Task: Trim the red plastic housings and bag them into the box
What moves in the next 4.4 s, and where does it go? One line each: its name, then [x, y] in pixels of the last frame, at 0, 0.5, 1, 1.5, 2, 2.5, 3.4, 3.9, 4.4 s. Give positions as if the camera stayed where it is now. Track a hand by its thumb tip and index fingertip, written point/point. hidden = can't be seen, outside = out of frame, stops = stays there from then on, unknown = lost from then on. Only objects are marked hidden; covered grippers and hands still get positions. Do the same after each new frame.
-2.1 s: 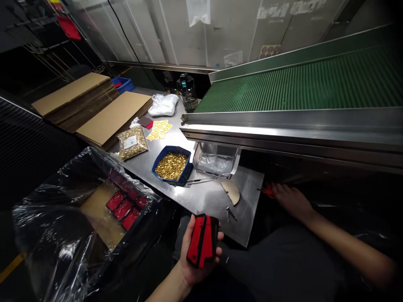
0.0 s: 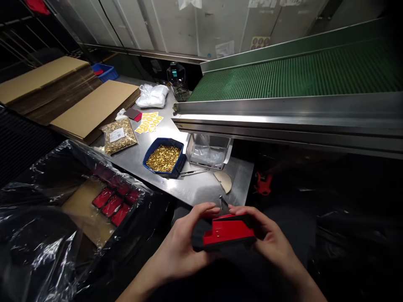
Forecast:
red and black plastic housing: [229, 232] [222, 219] [207, 221] [195, 194] stops
small clear plastic bag: hidden hidden hidden hidden [196, 148] [210, 168] [197, 192] [189, 212] [185, 239]
left hand: [222, 254]/[218, 210] [202, 238]/[214, 206] [200, 221]/[209, 212] [180, 204]/[179, 196] [185, 212]/[188, 212] [178, 206]/[182, 208] [195, 178]/[189, 181] [181, 204]/[176, 206] [171, 248]/[166, 248]
right hand: [242, 241]/[236, 215] [238, 235]/[234, 227] [212, 245]/[203, 236] [201, 207]/[196, 208] [197, 160]/[199, 160] [199, 151]/[203, 152] [190, 182]/[198, 183] [199, 217]/[208, 224] [194, 223]/[187, 208]

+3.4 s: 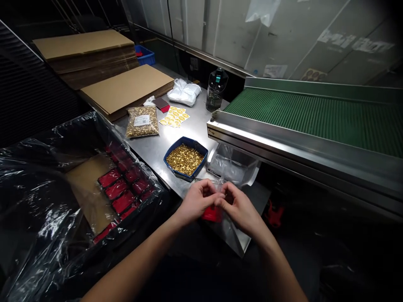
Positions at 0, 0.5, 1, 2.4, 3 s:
red and black plastic housing: [212, 213] [212, 213] [212, 205] [204, 252] [209, 247]
small clear plastic bag: [222, 210] [208, 228] [190, 251] [203, 242] [207, 241]
left hand: [223, 194]/[215, 195] [200, 216]/[196, 216] [174, 257]/[170, 256] [190, 234]/[185, 243] [207, 256]/[203, 259]
right hand: [217, 197]/[222, 199] [218, 237]/[227, 248] [205, 238]/[202, 220] [214, 276]/[207, 272] [216, 272]/[205, 267]

